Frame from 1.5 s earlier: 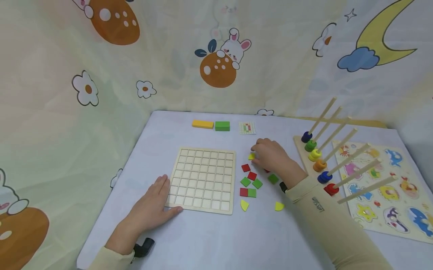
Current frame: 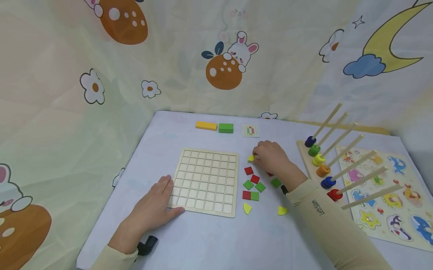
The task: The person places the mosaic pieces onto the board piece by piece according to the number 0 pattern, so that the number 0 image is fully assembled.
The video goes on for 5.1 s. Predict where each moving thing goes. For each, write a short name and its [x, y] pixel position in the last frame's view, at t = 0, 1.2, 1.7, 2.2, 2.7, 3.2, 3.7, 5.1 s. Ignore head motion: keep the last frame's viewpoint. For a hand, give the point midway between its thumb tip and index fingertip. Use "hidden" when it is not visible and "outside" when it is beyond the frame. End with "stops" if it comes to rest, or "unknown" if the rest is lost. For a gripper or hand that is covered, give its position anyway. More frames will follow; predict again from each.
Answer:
yellow quarter-circle mosaic piece: [251, 158] [220, 159] [207, 160] [200, 161] stops
right hand: [256, 160] [225, 161] [212, 163] [206, 164] [205, 165] [204, 165] [203, 163] [234, 141]

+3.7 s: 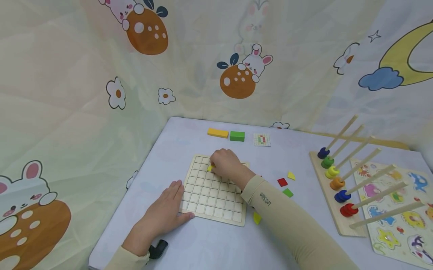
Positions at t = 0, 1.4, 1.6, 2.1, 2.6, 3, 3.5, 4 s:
right hand: [214, 169] [246, 148] [257, 148] [277, 152] [285, 163] [288, 170] [290, 176] [291, 177]

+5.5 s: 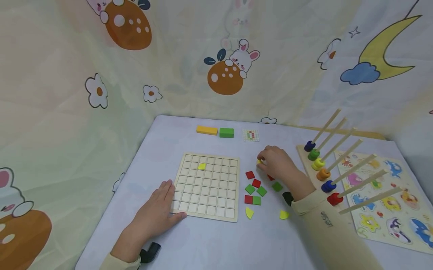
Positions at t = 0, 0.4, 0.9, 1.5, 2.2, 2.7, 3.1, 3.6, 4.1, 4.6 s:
yellow quarter-circle mosaic piece: [259, 162] [250, 161] [234, 159] [223, 162] [216, 165] stops
right hand: [260, 165] [251, 164] [234, 162] [223, 165] [218, 169] [218, 170] [220, 169] [220, 167] [241, 156] [260, 161]

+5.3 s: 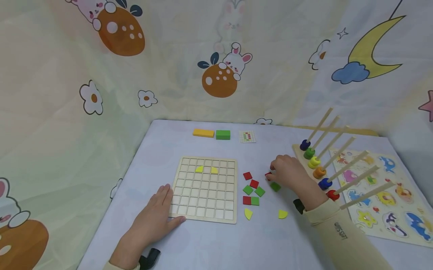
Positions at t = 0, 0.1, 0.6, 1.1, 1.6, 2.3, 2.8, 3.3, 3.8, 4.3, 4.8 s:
red square mosaic piece: [269, 176] [269, 176] [268, 174] [267, 174] [267, 173] [256, 169] [245, 169] [236, 168] [221, 167] [210, 168] [207, 169]
right hand: [271, 176] [272, 178] [271, 177] [271, 177] [271, 177] [260, 173] [250, 173] [239, 172] [225, 171] [215, 171] [212, 171]

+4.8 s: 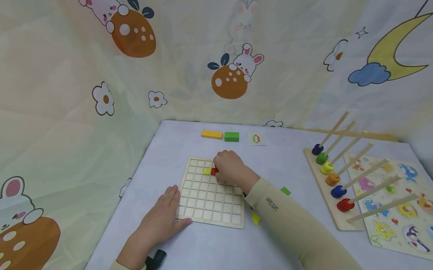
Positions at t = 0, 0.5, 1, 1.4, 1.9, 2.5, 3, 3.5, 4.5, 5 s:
red square mosaic piece: [256, 180] [256, 180] [256, 180] [256, 180] [256, 180] [257, 179] [256, 178] [257, 176] [254, 172] [243, 172]
right hand: [220, 173] [219, 173] [219, 169] [243, 159] [256, 169] [260, 180] [260, 181] [261, 179] [257, 175] [247, 176]

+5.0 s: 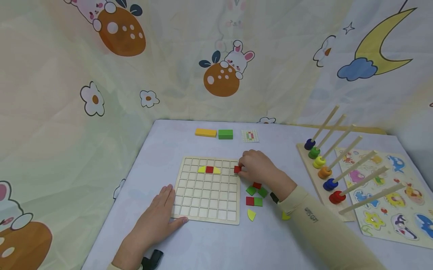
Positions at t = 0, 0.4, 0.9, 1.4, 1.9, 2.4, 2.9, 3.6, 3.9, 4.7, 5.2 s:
red square mosaic piece: [237, 170] [227, 171] [218, 177] stops
right hand: [241, 173] [231, 175] [224, 179] [223, 181] [222, 182] [222, 176] [237, 168] [255, 177] [258, 184] [261, 182] [262, 182]

